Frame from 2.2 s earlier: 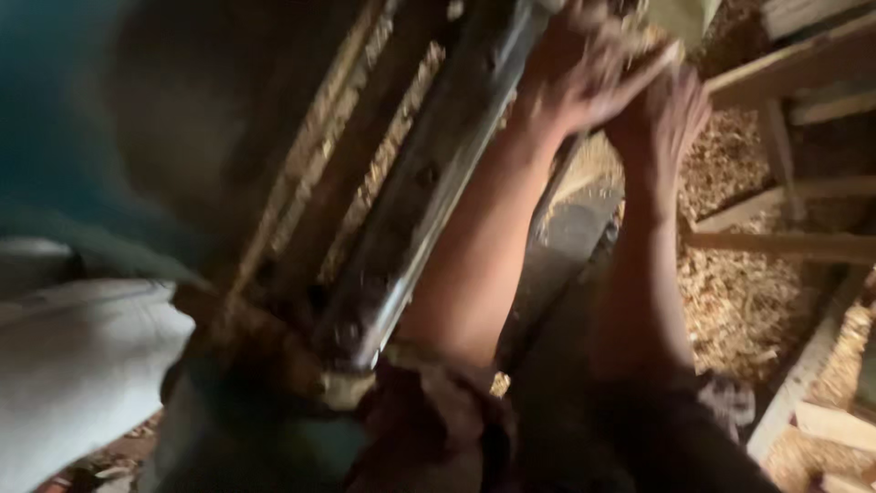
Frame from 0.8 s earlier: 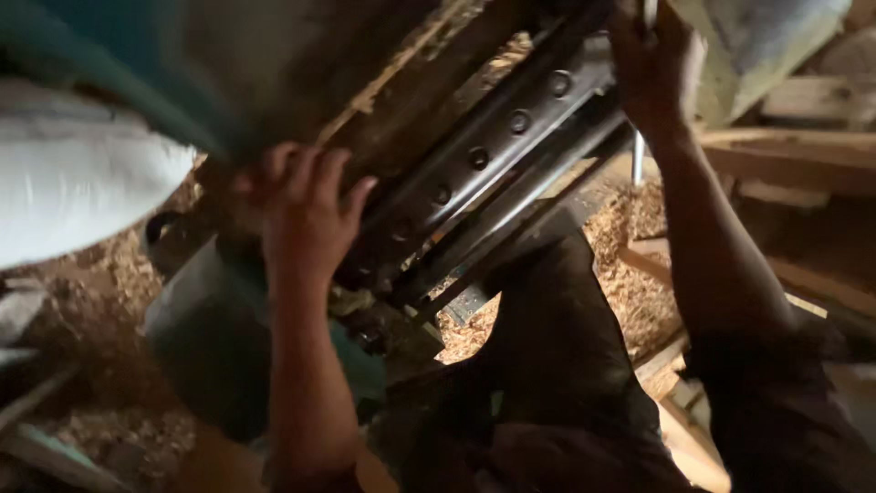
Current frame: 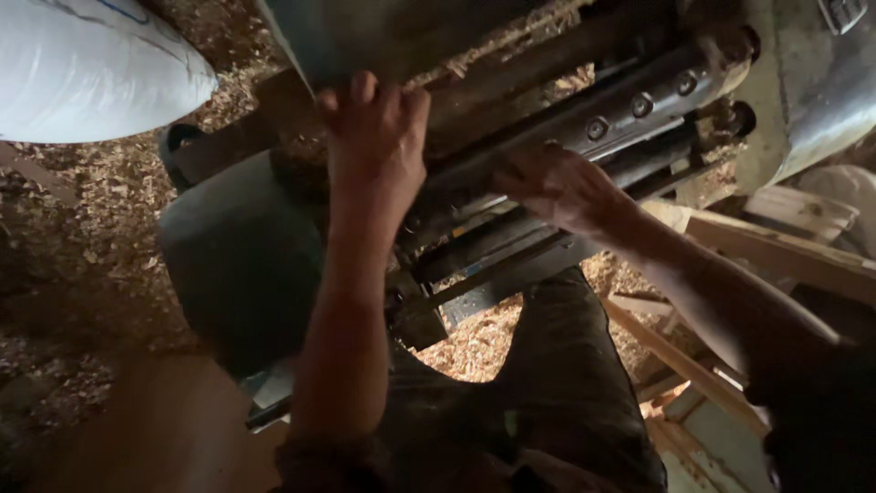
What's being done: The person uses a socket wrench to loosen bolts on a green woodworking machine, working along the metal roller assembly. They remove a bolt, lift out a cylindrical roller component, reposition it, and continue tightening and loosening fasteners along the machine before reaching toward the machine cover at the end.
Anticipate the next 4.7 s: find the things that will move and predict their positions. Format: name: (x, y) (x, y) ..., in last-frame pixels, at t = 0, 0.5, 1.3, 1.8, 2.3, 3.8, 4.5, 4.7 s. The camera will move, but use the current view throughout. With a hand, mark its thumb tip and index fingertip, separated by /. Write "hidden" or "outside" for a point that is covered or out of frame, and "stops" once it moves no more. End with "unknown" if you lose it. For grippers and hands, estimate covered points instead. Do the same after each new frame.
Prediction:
steel T-handle socket wrench: (545, 181) (515, 146) (519, 141) (521, 122) (495, 127) (508, 86) (531, 89) (537, 89)
left hand: (404, 127)/(411, 100) (511, 142)/(488, 129) (514, 172)/(471, 157) (516, 153)/(472, 138) (477, 141)/(442, 137) (475, 100)/(462, 106) (499, 104)/(485, 107) (501, 104)/(492, 105)
right hand: (506, 167)/(489, 178) (518, 175)/(509, 168) (542, 150)/(573, 130) (554, 133)/(580, 115) (539, 129)/(550, 122) (529, 99)/(553, 62) (535, 96)/(555, 49) (535, 102)/(555, 52)

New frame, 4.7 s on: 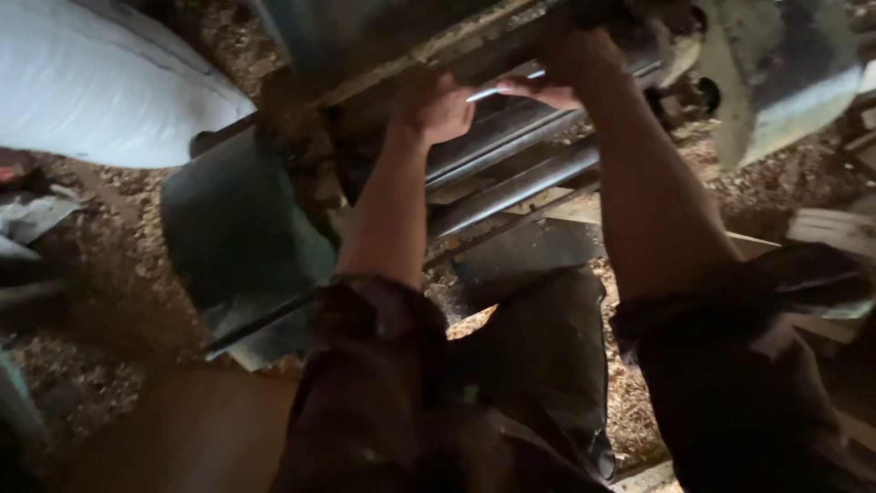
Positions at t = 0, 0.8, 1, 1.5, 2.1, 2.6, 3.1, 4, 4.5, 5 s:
steel T-handle socket wrench: (501, 86) (477, 99) (481, 92) (485, 93) (483, 84) (477, 81) (477, 87) (487, 75) (490, 73) (472, 90)
left hand: (468, 101)/(462, 104) (459, 91)/(442, 97) (457, 86)/(446, 97) (452, 84)/(435, 109) (477, 119)/(454, 102) (475, 128)/(447, 92) (469, 129)/(451, 90) (474, 109)/(454, 75) (325, 33)/outside (320, 38)/(291, 13)
right hand: (495, 93)/(519, 57) (496, 99)/(531, 82) (495, 96)/(544, 91) (505, 112)/(534, 91) (510, 83)/(538, 76) (514, 69)/(514, 45) unknown

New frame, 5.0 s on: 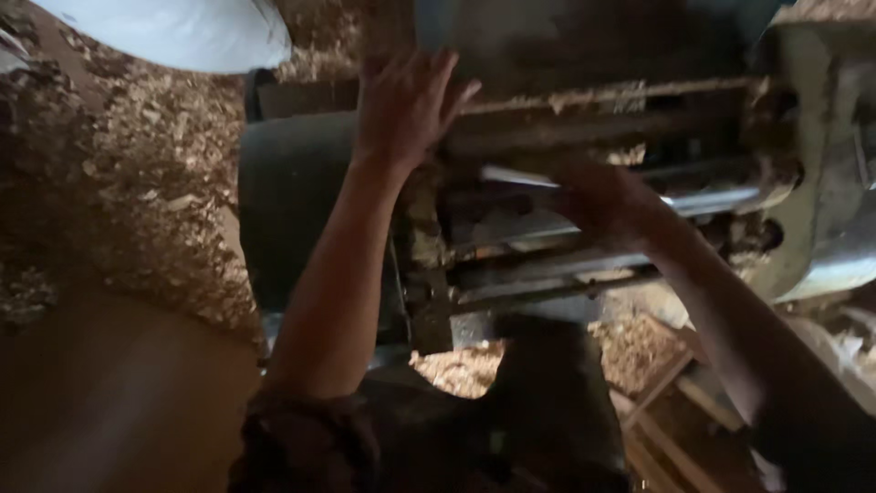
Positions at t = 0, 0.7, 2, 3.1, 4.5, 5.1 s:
steel T-handle socket wrench: (575, 188) (565, 195) (530, 185) (529, 182) (542, 243) (537, 222)
left hand: (463, 87)/(445, 49) (482, 88)/(471, 52) (532, 212)/(496, 192) (493, 222)/(479, 195) (532, 237)/(497, 217) (496, 220)/(483, 178)
right hand: (554, 202)/(547, 177) (541, 218)/(536, 210) (546, 198)/(563, 149) (527, 229)/(513, 173) (513, 234)/(513, 217) (541, 243)/(587, 231)

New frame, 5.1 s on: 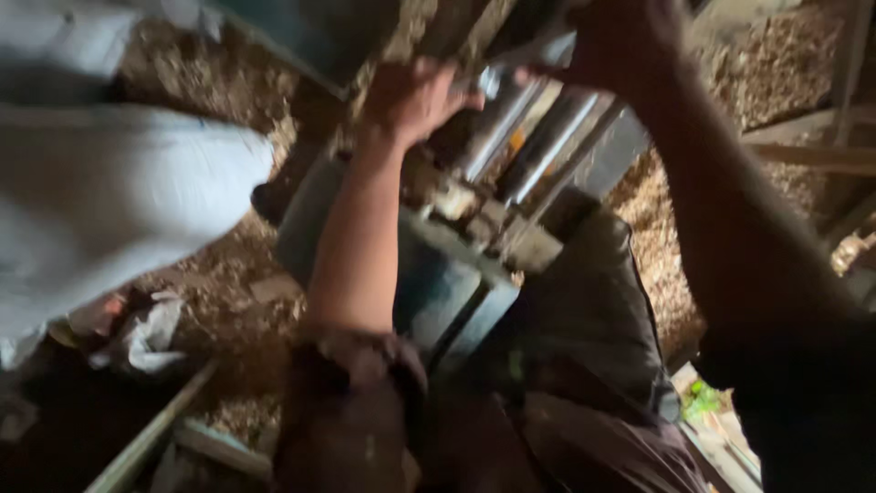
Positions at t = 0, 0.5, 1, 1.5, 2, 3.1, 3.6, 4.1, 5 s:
steel T-handle socket wrench: (515, 68) (464, 67) (483, 78) (497, 80) (479, 123) (482, 120) (466, 116) (449, 111) (665, 144)
left hand: (481, 106)/(439, 84) (462, 87)/(431, 68) (463, 102)/(433, 85) (442, 134)/(406, 95) (435, 140)/(422, 132) (461, 149)/(420, 125) unknown

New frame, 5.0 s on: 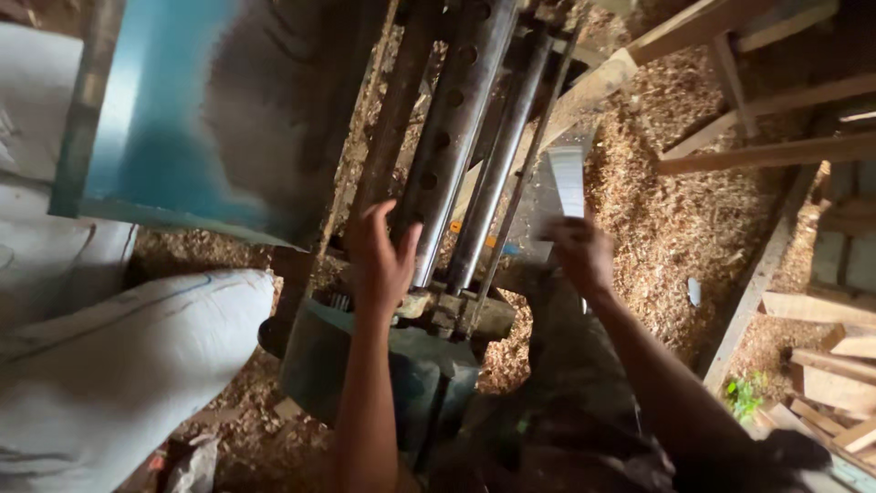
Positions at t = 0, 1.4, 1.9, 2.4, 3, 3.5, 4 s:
steel T-handle socket wrench: (567, 212) (530, 223) stops
steel cutter roller with bolts: (456, 116) (443, 142) (446, 147) (451, 133) (445, 137) (448, 132) (453, 122)
left hand: (415, 223)/(387, 200) (432, 216)/(403, 175) (432, 214)/(404, 173) (439, 222)/(401, 195) (397, 206)/(390, 205) (387, 210)/(390, 219) (423, 223)/(393, 204)
right hand: (535, 225)/(534, 219) (448, 184)/(440, 183) (453, 171)/(438, 170) (456, 170)/(425, 178) (423, 191)/(449, 182) (415, 199)/(438, 187) (421, 199)/(432, 190)

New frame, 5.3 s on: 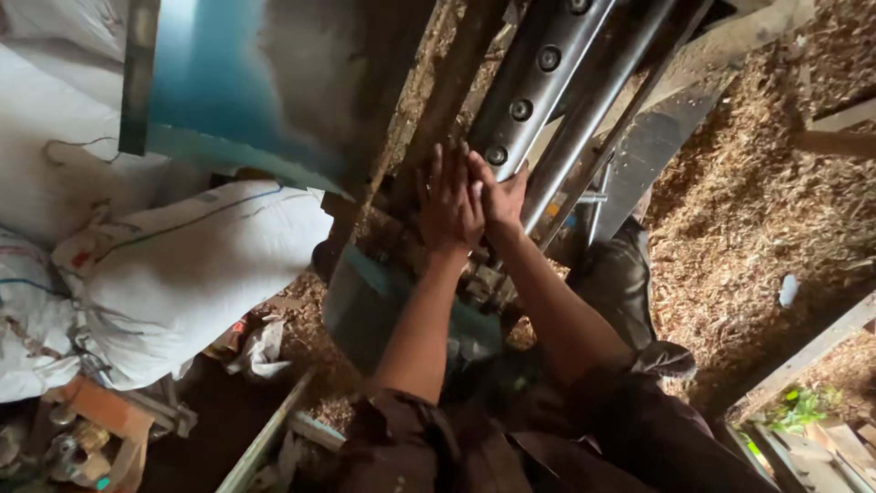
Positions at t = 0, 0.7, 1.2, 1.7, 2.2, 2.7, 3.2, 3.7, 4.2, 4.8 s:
steel T-handle socket wrench: (600, 199) (600, 199) (588, 196) (687, 212) (471, 216) (483, 211) (495, 209) (467, 204) (445, 174) (453, 192)
steel cutter roller with bolts: (545, 66) (529, 73) (536, 69) (511, 113) stops
left hand: (478, 181)/(460, 146) (480, 189)/(446, 147) (492, 194)/(446, 146) (448, 162)/(428, 130) (412, 236)/(388, 212) (450, 239)/(437, 236) (462, 226)/(446, 236) (449, 229)/(428, 205) (430, 184)/(409, 182) (428, 199)/(407, 191)
right hand: (473, 154)/(499, 146) (574, 197)/(581, 186) (566, 180)/(595, 187) (671, 202)/(663, 198) (469, 235)/(465, 221) (483, 208)/(483, 200) (509, 216)/(500, 188) (478, 216)/(515, 208) (451, 190)/(510, 184) (455, 222)/(490, 188)

